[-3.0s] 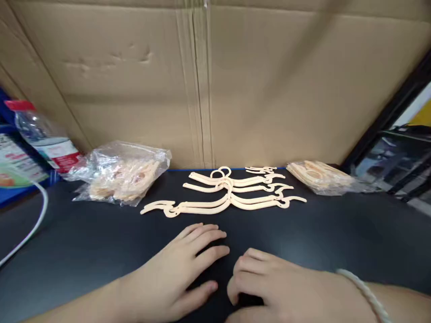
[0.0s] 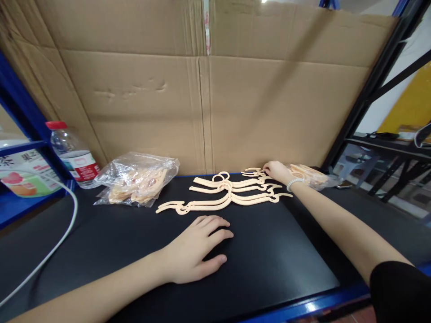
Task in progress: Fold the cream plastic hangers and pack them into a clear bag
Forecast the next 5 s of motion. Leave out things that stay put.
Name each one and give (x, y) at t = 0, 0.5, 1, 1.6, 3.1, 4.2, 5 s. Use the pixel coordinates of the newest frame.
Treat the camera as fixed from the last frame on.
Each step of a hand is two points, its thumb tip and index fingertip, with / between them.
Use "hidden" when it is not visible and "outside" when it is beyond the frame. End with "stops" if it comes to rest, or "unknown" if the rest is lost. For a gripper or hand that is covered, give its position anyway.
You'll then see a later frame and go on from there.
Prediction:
cream folding hanger: (227, 187) (227, 187) (227, 187) (227, 169) (258, 190) (255, 196) (253, 200)
cream folding hanger: (229, 194) (229, 194) (229, 194) (229, 185) stops
cream hanger end piece: (255, 170) (234, 191) (215, 215) (201, 214) (189, 194) (194, 199) (192, 200)
left hand: (223, 258)/(237, 241) (225, 221)/(225, 207) (224, 214)/(225, 224) (224, 220)/(223, 223) (205, 206)/(200, 208) (206, 211)/(199, 212) (207, 213)/(200, 213)
right hand: (261, 170)/(262, 168) (236, 193)/(234, 194) (241, 189)/(240, 191) (242, 173)/(242, 174) (264, 192)/(261, 192) (263, 197)/(259, 197) (262, 200)/(257, 199)

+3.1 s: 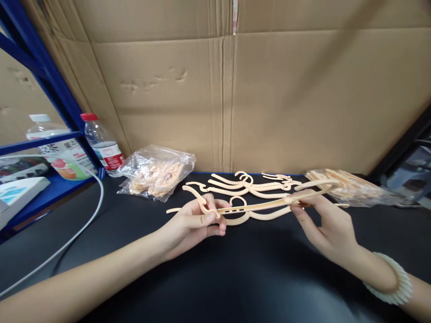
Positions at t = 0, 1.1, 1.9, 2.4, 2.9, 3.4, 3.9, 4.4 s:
cream folding hanger: (286, 201) (282, 208) (280, 213) (279, 211) (277, 210) (281, 186) (261, 205) (256, 211)
cream hanger end piece: (201, 200) (207, 205) (205, 206) (203, 206) (199, 205) (197, 209) (191, 228) (194, 211)
left hand: (219, 215)/(214, 215) (220, 220)/(212, 219) (222, 223)/(213, 220) (226, 223)/(209, 221) (220, 222)/(207, 218) (216, 215)/(213, 218) (238, 282)/(247, 252) (236, 271)/(246, 244)
right hand: (295, 205)/(291, 204) (294, 211)/(289, 211) (292, 214)/(285, 213) (291, 213)/(286, 211) (290, 216)/(283, 211) (289, 204)/(284, 195) (274, 216)/(267, 214) (273, 217)/(262, 215)

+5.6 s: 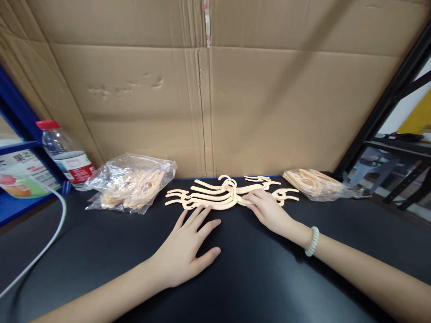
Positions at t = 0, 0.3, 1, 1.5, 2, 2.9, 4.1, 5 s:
cream folding hanger: (236, 198) (236, 203) (233, 212) (230, 212) (229, 209) (233, 211) (235, 212) (236, 214)
cream folding hanger: (231, 190) (231, 190) (228, 198) (229, 205) (234, 204) stops
cream folding hanger: (234, 195) (233, 198) (230, 208) (229, 209) (234, 209) stops
cream hanger end piece: (182, 203) (181, 206) (165, 218) (161, 220) (164, 222) (165, 221) (169, 220) (170, 221)
left hand: (216, 248)/(222, 223) (214, 248)/(220, 221) (206, 231)/(212, 210) (201, 225)/(211, 213) (216, 244)/(219, 215) (217, 242)/(220, 211) (217, 252)/(216, 216) (219, 264)/(233, 256)
right hand: (249, 202)/(242, 202) (250, 207)/(241, 205) (247, 217)/(238, 213) (250, 216)/(245, 208) (235, 193)/(236, 193) (266, 221)/(257, 206) (266, 221)/(254, 205) (266, 225)/(254, 222)

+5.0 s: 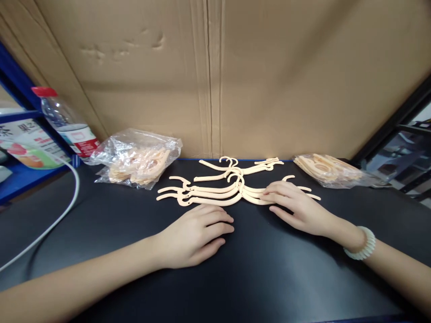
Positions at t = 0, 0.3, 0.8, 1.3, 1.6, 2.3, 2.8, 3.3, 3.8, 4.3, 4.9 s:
cream folding hanger: (232, 170) (232, 170) (232, 170) (232, 170) (232, 170) (232, 170) (232, 170) (232, 170) (232, 170) (240, 154) (269, 163)
cream hanger end piece: (269, 161) (269, 161) (269, 161) (269, 161) (267, 160) (270, 147) (225, 199) (208, 207) (203, 206) (197, 204) (171, 185)
left hand: (223, 240)/(237, 234) (223, 240)/(236, 235) (220, 240)/(236, 236) (220, 240)/(234, 237) (219, 242)/(234, 238) (219, 241)/(235, 237) (231, 228)/(232, 216) (226, 216)/(223, 213) (225, 216)/(219, 209) (224, 220)/(218, 205) (207, 196)/(200, 192)
right hand: (272, 207)/(259, 203) (272, 206)/(260, 204) (276, 195)/(265, 193) (277, 158)/(271, 159) (262, 162)/(262, 159) (269, 148)/(268, 153) (222, 203)/(223, 212) (247, 168)/(241, 168) (245, 172)/(247, 173) (252, 160)/(251, 158) (282, 182)/(275, 174)

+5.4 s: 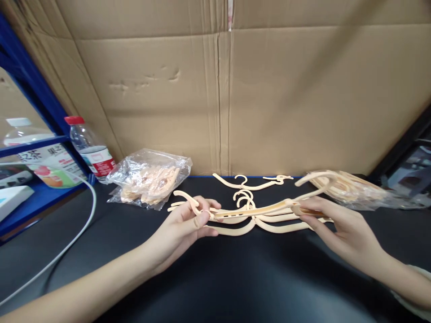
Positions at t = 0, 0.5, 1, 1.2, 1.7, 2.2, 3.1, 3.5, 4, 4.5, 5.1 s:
cream folding hanger: (288, 204) (291, 210) (292, 214) (292, 217) (286, 217) (280, 207) (258, 217) (258, 226) (257, 224) (256, 221) (258, 220)
cream hanger end piece: (193, 203) (196, 207) (198, 209) (197, 212) (194, 212) (190, 215) (188, 245) (189, 231) (189, 226) (191, 223) (192, 223)
left hand: (211, 212)/(207, 218) (216, 219)/(210, 224) (217, 222)/(212, 225) (217, 224)/(209, 227) (215, 227)/(204, 228) (213, 221)/(203, 223) outside/(267, 310) (237, 321)/(264, 291) (240, 319)/(262, 286) (238, 309)/(260, 281) (234, 303)/(261, 278)
right hand: (305, 216)/(294, 208) (307, 220)/(296, 213) (307, 219)/(296, 215) (308, 222)/(295, 218) (304, 227)/(293, 222) (304, 226)/(293, 217) (288, 235)/(273, 225) (289, 238)/(279, 242) (288, 234)/(272, 214) (286, 232)/(270, 210) (283, 232)/(274, 206)

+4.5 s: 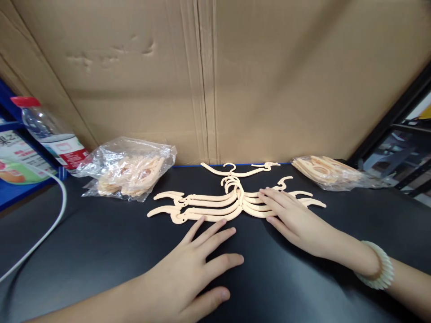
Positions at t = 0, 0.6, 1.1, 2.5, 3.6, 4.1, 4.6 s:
cream hanger end piece: (172, 213) (173, 212) (156, 212) (161, 209) (172, 207) stops
left hand: (222, 289)/(244, 262) (219, 285)/(245, 259) (203, 227)/(212, 197) (202, 215)/(202, 192) (213, 247)/(233, 244) (213, 247)/(235, 244) (215, 245)/(234, 247)
right hand: (270, 215)/(256, 195) (268, 215)/(259, 192) (273, 216)/(266, 189) (276, 207)/(268, 186) (291, 181)/(282, 178) (295, 179)/(285, 175) (284, 171)/(274, 162)

